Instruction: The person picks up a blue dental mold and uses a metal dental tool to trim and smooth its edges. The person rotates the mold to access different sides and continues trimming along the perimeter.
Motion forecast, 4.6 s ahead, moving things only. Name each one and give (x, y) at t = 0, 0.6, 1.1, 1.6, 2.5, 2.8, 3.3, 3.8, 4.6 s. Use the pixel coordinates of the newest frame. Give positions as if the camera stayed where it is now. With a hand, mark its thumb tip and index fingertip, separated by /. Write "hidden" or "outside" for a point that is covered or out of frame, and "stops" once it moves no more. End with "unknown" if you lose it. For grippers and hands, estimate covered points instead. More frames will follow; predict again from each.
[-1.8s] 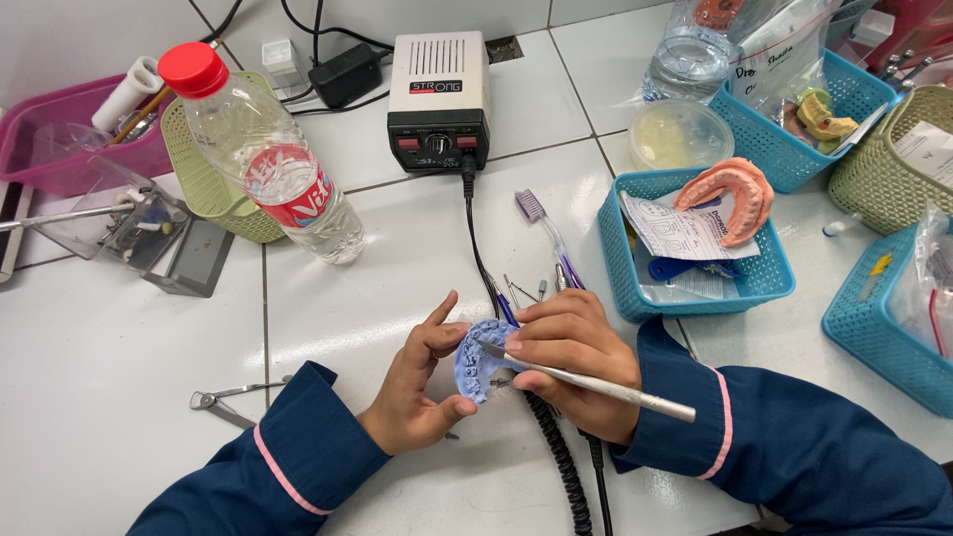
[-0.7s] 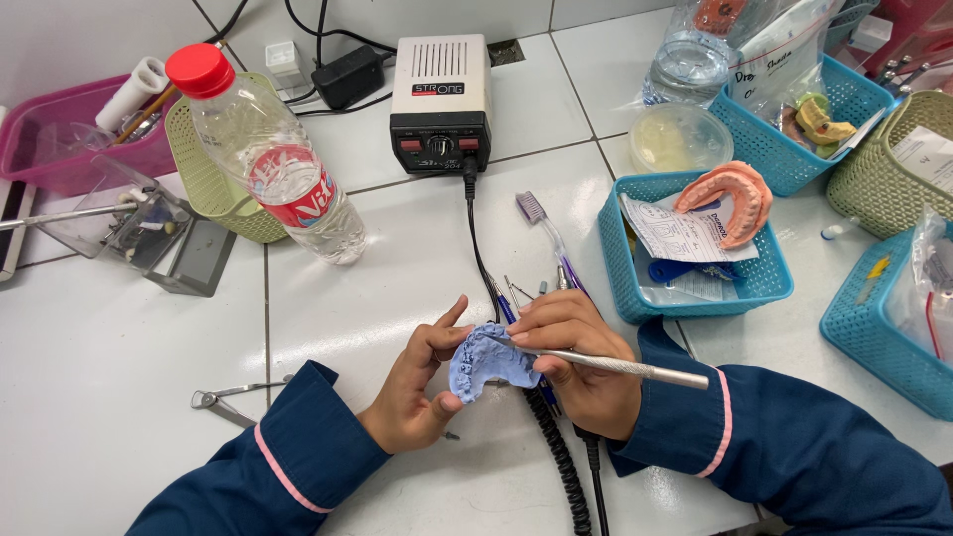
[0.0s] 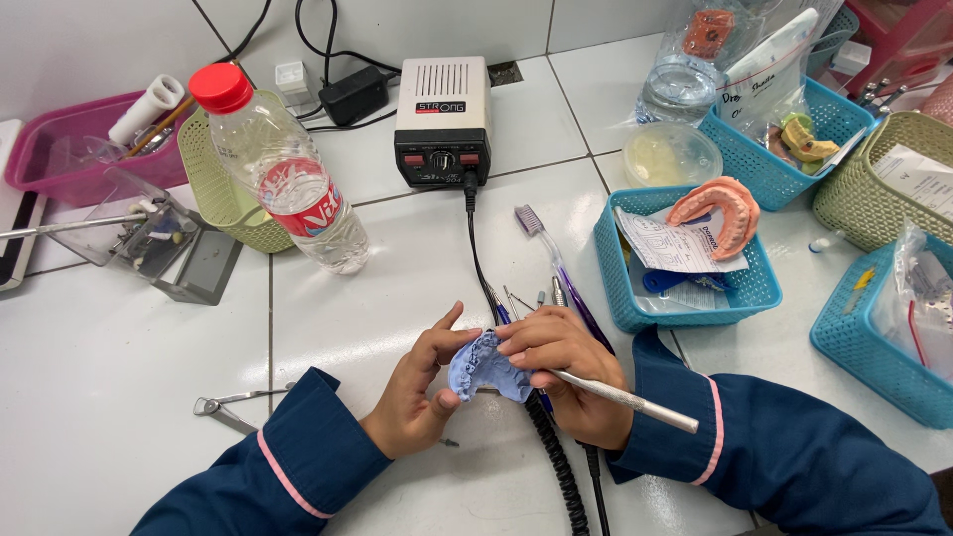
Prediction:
metal scalpel: (606, 390) (602, 384) (600, 384) (601, 368) (611, 368) (606, 368) (597, 393) (599, 344) (607, 376)
right hand: (529, 382)/(519, 365) (524, 373)/(514, 359) (523, 374)/(515, 363) (531, 367)/(521, 356) (538, 366)/(525, 355) (536, 362)/(523, 351) (522, 375)/(511, 356) (537, 351)/(523, 346) (533, 366)/(523, 354)

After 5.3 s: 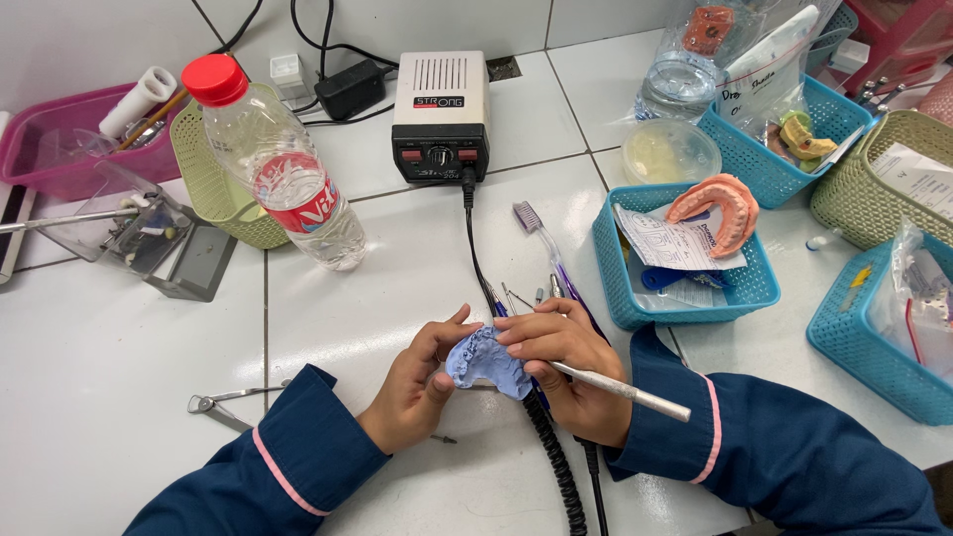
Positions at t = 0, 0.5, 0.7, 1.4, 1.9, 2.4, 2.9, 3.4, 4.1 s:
blue dental mold: (487, 362) (487, 356) (495, 357) (503, 364) (497, 372) (506, 380) (513, 366) (515, 377) (487, 348)
metal scalpel: (602, 381) (608, 349) (577, 356) (581, 366) (578, 366) (570, 370) (586, 362) (589, 369) (595, 390)
left hand: (449, 384)/(478, 333) (446, 375)/(476, 328) (483, 407)/(480, 327) (521, 422)/(488, 366) (518, 433)/(479, 366) (516, 428)/(495, 390) (507, 410)/(491, 350) (498, 414)/(509, 331) (509, 398)/(477, 306)
right hand: (523, 366)/(515, 356) (568, 326)/(540, 299) (536, 331)/(513, 313) (538, 358)/(516, 349) (536, 362)/(515, 344) (519, 371)/(500, 327) (530, 365)/(542, 339) (534, 372)/(538, 348) (555, 373)/(541, 372)

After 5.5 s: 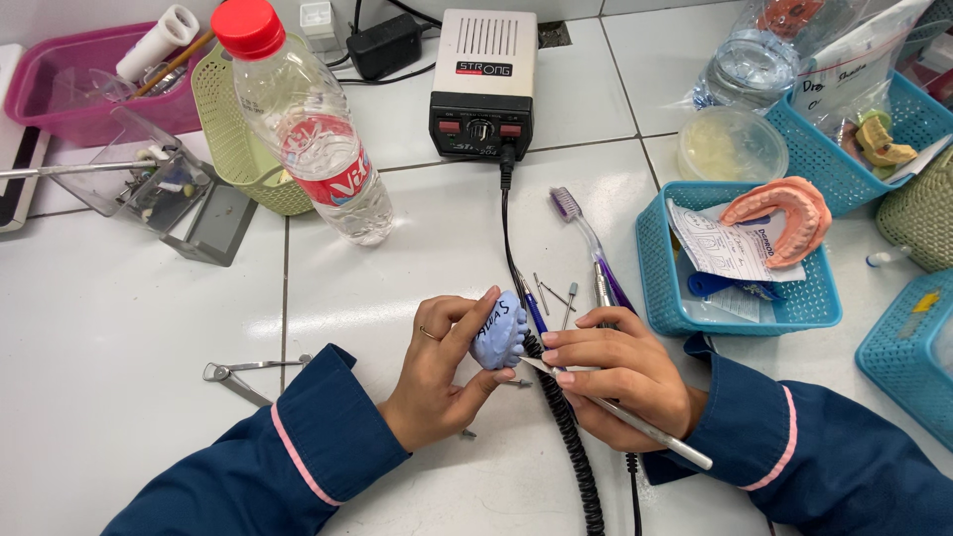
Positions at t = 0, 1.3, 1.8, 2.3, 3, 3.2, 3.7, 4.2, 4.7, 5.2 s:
blue dental mold: (500, 331) (499, 323) (496, 319) (435, 301) (382, 290) (380, 280) (375, 273) (369, 266) (388, 305) (391, 298)
metal scalpel: (616, 411) (622, 398) (623, 367) (574, 350) (541, 332) (528, 331) (535, 370) (531, 380) (560, 372) (565, 363)
left hand: (517, 379)/(495, 294) (515, 364)/(496, 285) (510, 360)/(493, 282) (446, 337)/(427, 266) (400, 291)/(394, 242) (401, 284)/(392, 234) (401, 272)/(389, 224) (410, 281)/(396, 229) (399, 302)/(391, 250) (404, 296)/(394, 245)
right hand: (568, 392)/(567, 380) (576, 381)/(568, 364) (582, 370)/(564, 359) (538, 349)/(526, 332) (509, 332)/(498, 321) (499, 332)/(487, 320) (510, 368)/(499, 353) (505, 383)/(497, 371) (529, 372)/(517, 355) (537, 363)/(524, 349)

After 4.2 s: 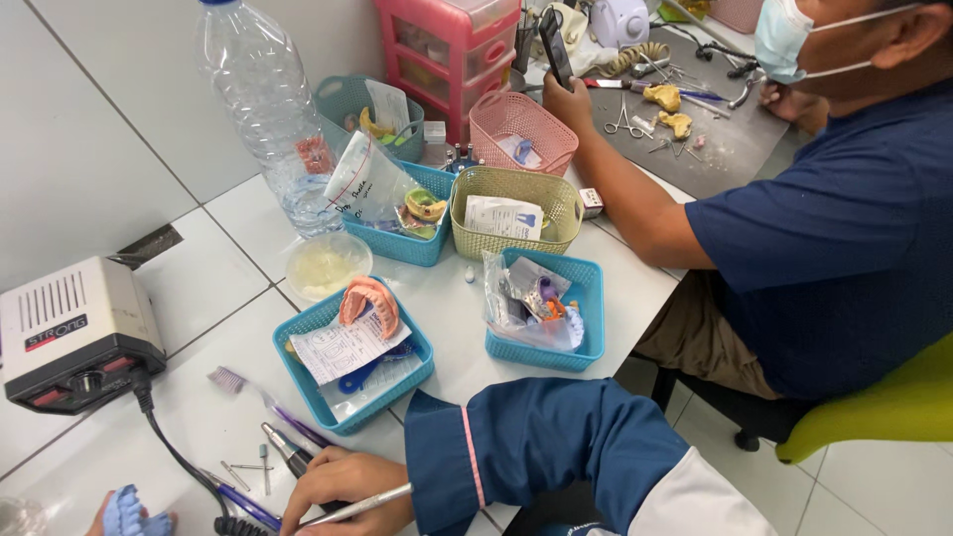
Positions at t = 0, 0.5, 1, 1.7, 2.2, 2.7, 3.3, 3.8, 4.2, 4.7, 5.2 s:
blue dental mold: (134, 517) outside (184, 528) (186, 525) (212, 510) (259, 486) (294, 496) (305, 496) (303, 494) (297, 494) (298, 488)
metal scalpel: (340, 514) (347, 494) (345, 484) (343, 465) (340, 458) (363, 428) (409, 443) (407, 458) (411, 472) (420, 480) (422, 470)
left hand: (195, 497)/(154, 453) (193, 526)/(161, 477) (194, 517)/(162, 470) outside/(158, 491) (208, 528)/(191, 488) (219, 521)/(244, 469) (245, 518)/(287, 466) (257, 512)/(294, 472) (267, 513)/(291, 475) (260, 516)/(288, 476) (268, 515)/(284, 466)
right hand: outside/(302, 532) (313, 519)/(300, 510) (314, 507)/(302, 500) (307, 487)/(295, 479) (306, 479)/(291, 464) (331, 452)/(306, 446) (382, 456)/(355, 446) (378, 477)/(359, 458) (377, 494)/(359, 479) (387, 497)/(368, 491) (386, 489)/(370, 481)

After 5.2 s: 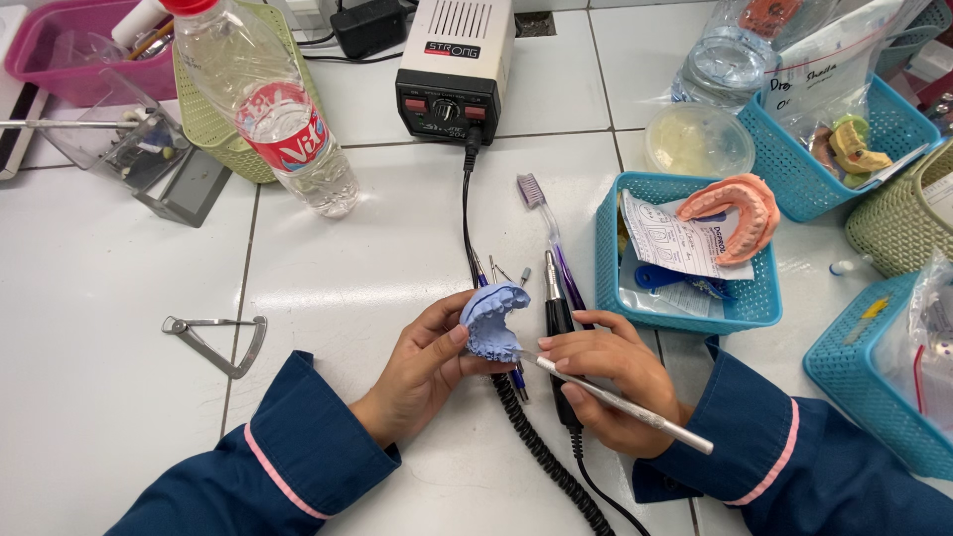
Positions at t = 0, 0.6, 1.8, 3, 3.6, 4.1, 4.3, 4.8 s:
blue dental mold: (491, 322) (516, 350) (520, 361) (507, 345) stops
metal scalpel: (615, 400) (596, 411) (593, 416) (598, 405) (598, 408) (611, 400) (621, 394) (622, 382)
left hand: (464, 323)/(488, 295) (480, 335)/(519, 314) (482, 335)/(525, 328) (485, 351)/(497, 318) (487, 356)/(491, 320) (483, 346)/(496, 318) (482, 335)/(499, 311) (481, 332)/(509, 311)
right hand: (566, 385)/(564, 369) (550, 401)/(547, 382) (547, 399)/(549, 386) (550, 394)/(554, 368) (553, 399)/(557, 377) (562, 384)/(566, 364) (572, 376)/(577, 355) (579, 366)/(581, 344)

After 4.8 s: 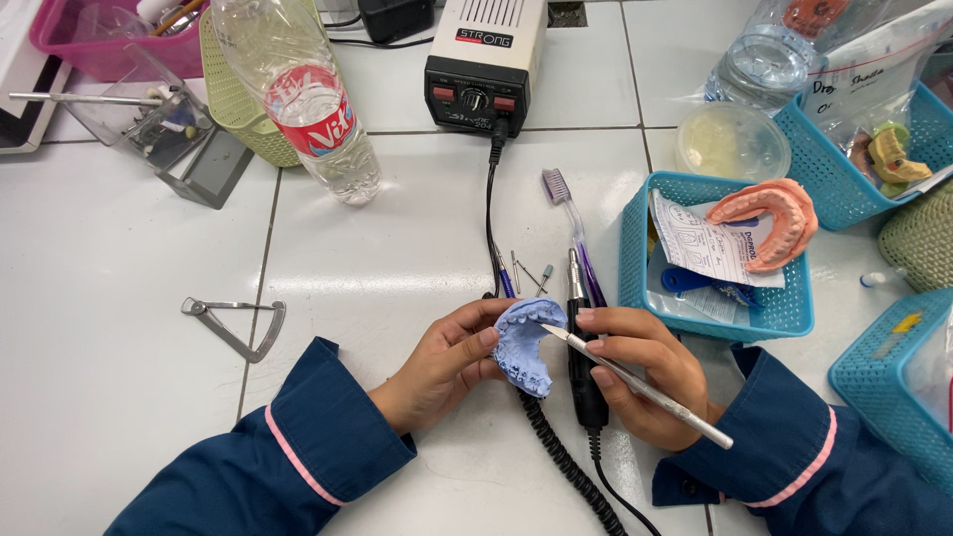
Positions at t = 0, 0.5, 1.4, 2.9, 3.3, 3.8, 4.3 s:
blue dental mold: (524, 342) (521, 343) (477, 335) (503, 321) (468, 312) (439, 305) (416, 300)
metal scalpel: (637, 384) (636, 384) (632, 380) (591, 405) (559, 392) (534, 379) (516, 379)
left hand: (495, 327)/(523, 307) (491, 324)/(514, 308) (454, 305)/(484, 299) (495, 360)/(484, 290) (463, 357)/(451, 284) (434, 346)/(419, 281) (414, 334)/(394, 280)
right hand: (594, 366)/(598, 344) (593, 368)/(596, 343) (590, 365)/(582, 347) (555, 388)/(544, 369) (522, 383)/(517, 358) (497, 385)/(494, 354) (488, 387)/(481, 362)

